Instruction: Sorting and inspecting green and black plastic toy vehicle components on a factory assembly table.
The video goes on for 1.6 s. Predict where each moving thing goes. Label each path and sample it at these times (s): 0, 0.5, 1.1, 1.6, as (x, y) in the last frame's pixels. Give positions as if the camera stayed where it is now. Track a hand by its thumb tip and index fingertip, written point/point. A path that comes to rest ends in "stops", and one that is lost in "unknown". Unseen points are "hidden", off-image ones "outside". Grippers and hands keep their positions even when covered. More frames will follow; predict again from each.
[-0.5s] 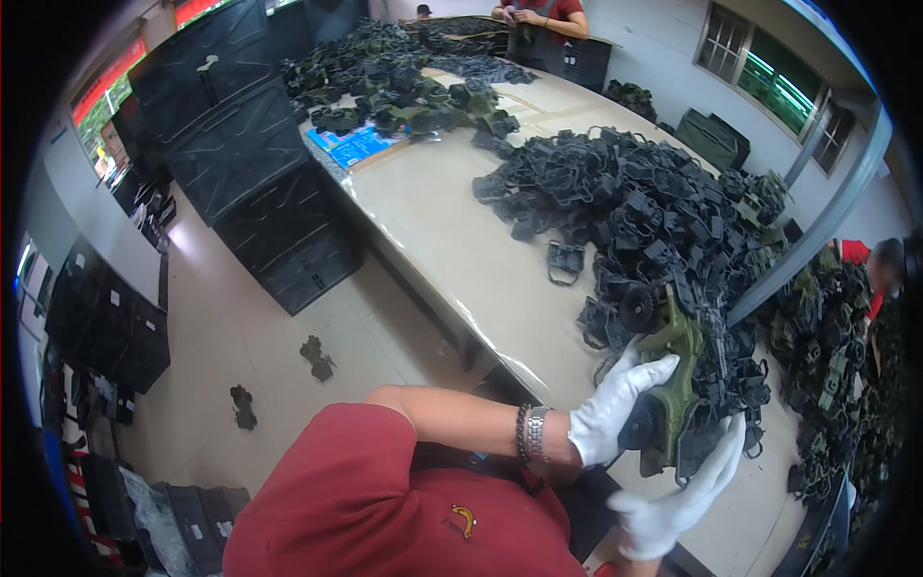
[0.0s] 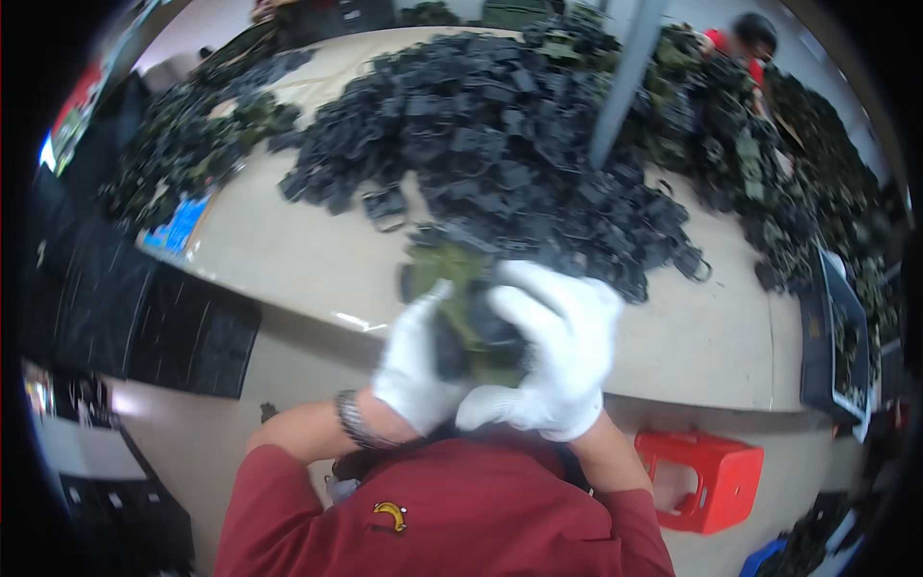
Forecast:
green toy jeep with black wheels: (461, 310) (287, 110) hidden hidden
green toy jeep with black wheels: hidden (679, 111) (705, 153) (640, 358)
left hand: (433, 277)/(475, 276) (245, 72)/(261, 77) (493, 236)/(496, 226) (605, 296)/(647, 365)
right hand: (457, 414)/(505, 289) (670, 129)/(704, 112) (740, 174)/(741, 165) (726, 367)/(709, 296)

